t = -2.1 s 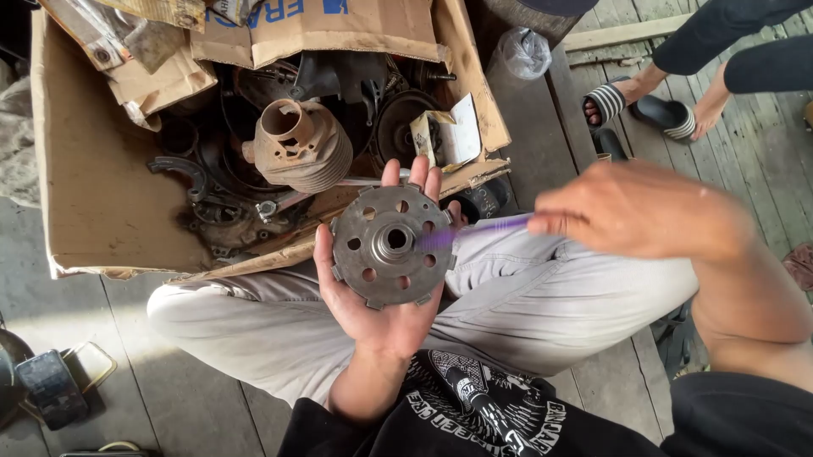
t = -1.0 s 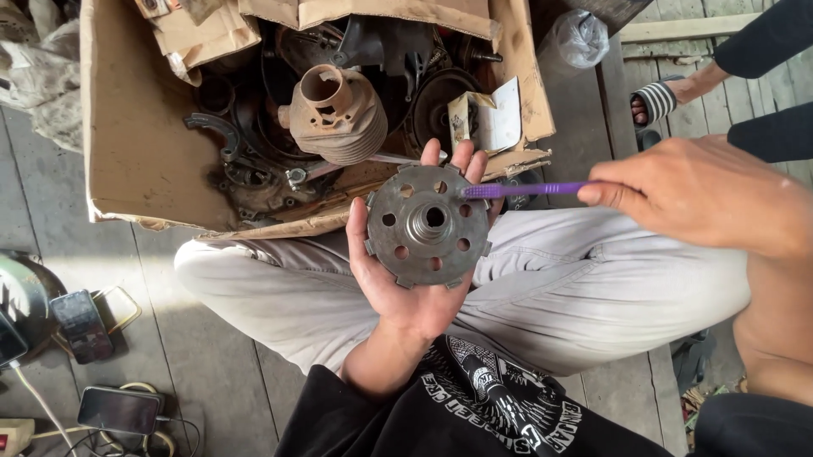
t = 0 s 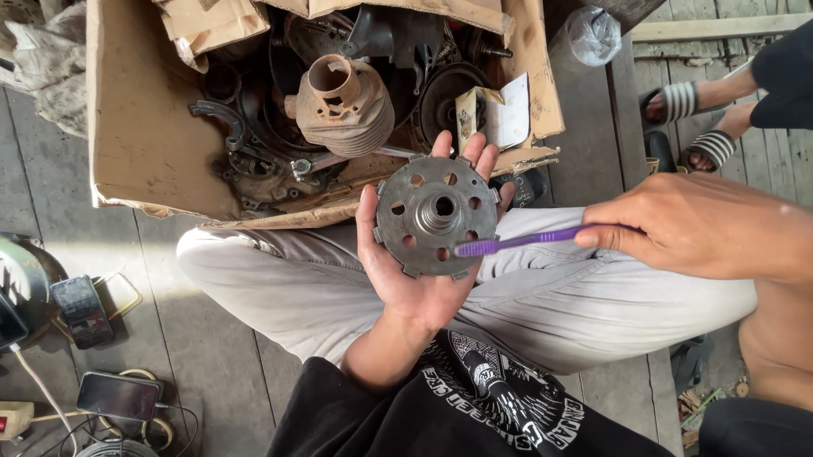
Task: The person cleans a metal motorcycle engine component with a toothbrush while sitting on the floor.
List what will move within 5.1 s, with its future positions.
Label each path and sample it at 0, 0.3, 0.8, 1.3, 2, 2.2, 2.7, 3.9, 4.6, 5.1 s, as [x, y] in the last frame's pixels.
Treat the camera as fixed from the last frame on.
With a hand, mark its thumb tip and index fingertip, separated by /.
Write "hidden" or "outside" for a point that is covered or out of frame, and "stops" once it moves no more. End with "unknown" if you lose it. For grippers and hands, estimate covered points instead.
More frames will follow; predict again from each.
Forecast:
round perforated metal clutch plate: [437, 216] [435, 217] [436, 219] [429, 218] [433, 212] [436, 212] [433, 215] [448, 190] [459, 196] [454, 201]
purple toothbrush: [539, 237] [540, 235] [561, 183] [537, 231] [548, 182] [542, 212] [542, 201] [585, 131] [599, 171] [572, 189]
left hand: [369, 188]/[444, 134] [368, 189]/[442, 133] [368, 191]/[446, 134] [361, 190]/[439, 131] [366, 186]/[440, 126] [367, 185]/[445, 127] [365, 190]/[439, 131] [363, 175]/[441, 69] [382, 172]/[460, 94] [382, 178]/[455, 108]
right hand: [593, 238]/[601, 246] [593, 235]/[599, 242] [609, 186]/[633, 201] [583, 231]/[582, 240] [593, 191]/[620, 214] [590, 207]/[603, 230] [587, 198]/[625, 228] [616, 129]/[618, 143] [630, 171]/[628, 172] [614, 192]/[609, 203]

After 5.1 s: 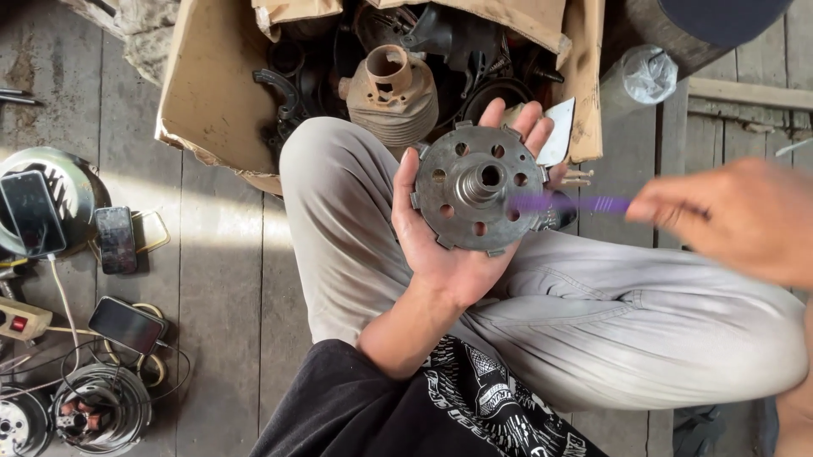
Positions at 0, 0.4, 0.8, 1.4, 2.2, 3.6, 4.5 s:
round perforated metal clutch plate: [479, 188] [467, 186] [462, 194] [464, 194] [469, 188] [470, 194] [467, 196]
purple toothbrush: [602, 204] [583, 215] [589, 183] [584, 192] [569, 229] [596, 190] [587, 218]
left hand: [413, 151]/[495, 100] [400, 150]/[482, 97] [395, 157]/[480, 100] [396, 156]/[480, 105] [404, 149]/[487, 101] [406, 159]/[489, 107] [400, 160]/[482, 109]
right hand: [646, 213]/[640, 224] [630, 213]/[631, 236] [636, 187]/[634, 205] [636, 193]/[642, 212] [615, 235]/[619, 246] [646, 190]/[632, 206] [636, 213]/[633, 238]

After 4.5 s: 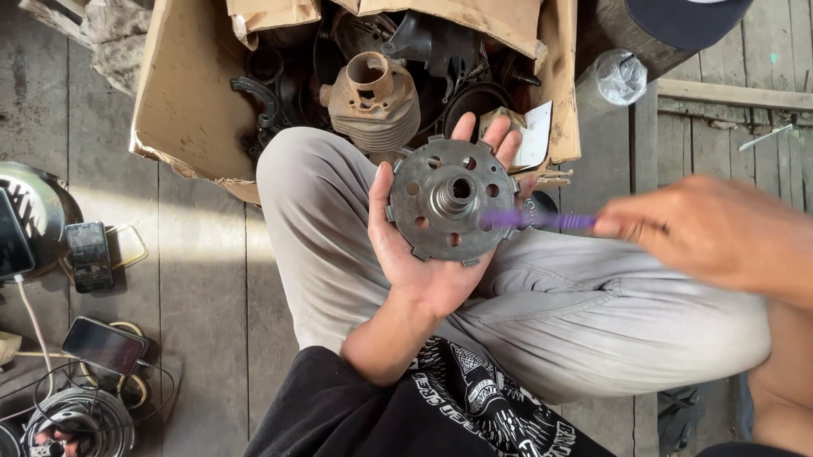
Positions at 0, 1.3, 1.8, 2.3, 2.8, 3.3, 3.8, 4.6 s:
round perforated metal clutch plate: [453, 201] [450, 196] [472, 197] [432, 205] [365, 267] [354, 268] [354, 265] [346, 266]
purple toothbrush: [569, 221] hidden [549, 422] [564, 206] [511, 205] [499, 178] [509, 163] [509, 188]
left hand: [386, 165]/[466, 114] [392, 160]/[462, 114] [415, 158]/[487, 116] [356, 180]/[437, 108] [277, 269]/[354, 165] [267, 271]/[340, 164] [267, 268]/[338, 165] [256, 274]/[329, 164]

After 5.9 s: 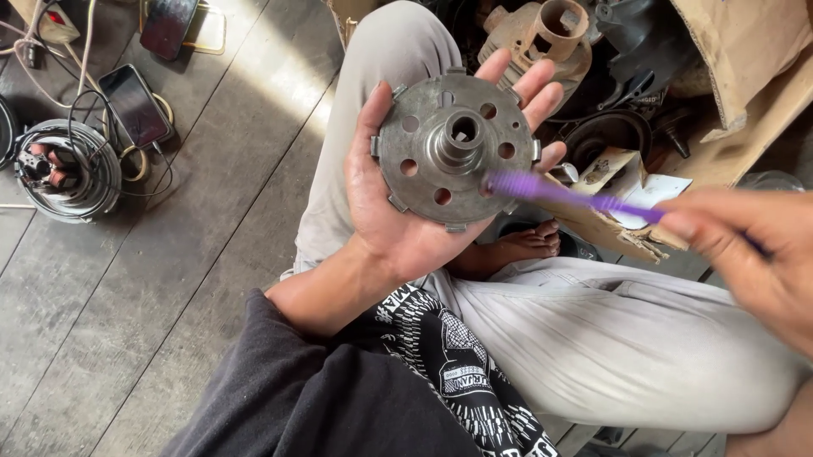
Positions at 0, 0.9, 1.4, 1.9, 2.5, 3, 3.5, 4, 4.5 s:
purple toothbrush: [620, 206] [591, 228] [630, 173] [616, 187] [621, 179] [615, 188] [603, 212] [624, 182] [611, 195]
right hand: [667, 224]/[648, 222] [644, 238]/[625, 230] [675, 190]/[662, 196] [665, 197]/[650, 191] [666, 190]/[652, 186] [663, 200]/[648, 191] [652, 218]/[637, 211] [670, 196]/[655, 195] [660, 207]/[647, 200]

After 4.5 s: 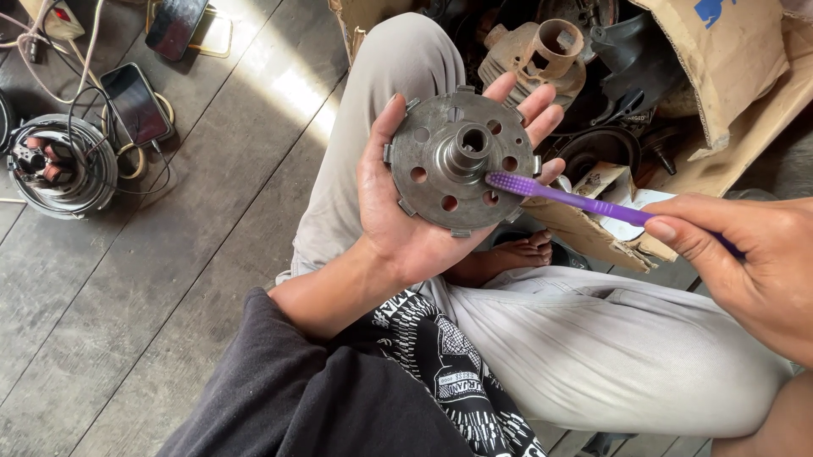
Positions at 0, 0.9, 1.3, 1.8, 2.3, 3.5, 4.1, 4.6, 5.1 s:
purple toothbrush: [610, 209] [601, 219] [601, 218] [603, 221] [606, 221] [618, 206] [627, 198] [621, 209] [621, 216]

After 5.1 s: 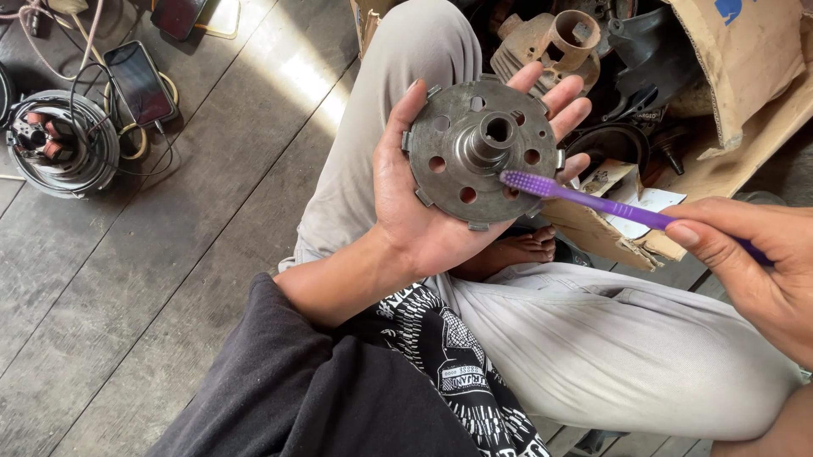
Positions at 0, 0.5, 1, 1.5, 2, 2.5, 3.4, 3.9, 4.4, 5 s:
round perforated metal clutch plate: [483, 151] [483, 151] [484, 151] [482, 150] [484, 150] [482, 148] [481, 150] [478, 147] [482, 144] [437, 177]
purple toothbrush: [633, 213] [633, 213] [635, 212] [625, 220] [621, 218] [640, 195] [623, 207] [640, 189] [603, 220] [549, 221]
left hand: [428, 83]/[537, 58] [426, 82]/[537, 59] [427, 85]/[537, 59] [424, 84]/[540, 55] [428, 81]/[542, 56] [425, 77]/[543, 52] [423, 81]/[539, 54] [419, 75]/[535, 47] [425, 71]/[539, 46] [387, 119]/[474, 88]
right hand: [671, 226]/[658, 219] [671, 226]/[658, 221] [671, 226]/[658, 219] [667, 231]/[649, 223] [664, 232]/[649, 223] [680, 218]/[657, 214] [667, 225]/[653, 219] [680, 204]/[661, 211] [653, 236]/[635, 221] [621, 238]/[622, 244]

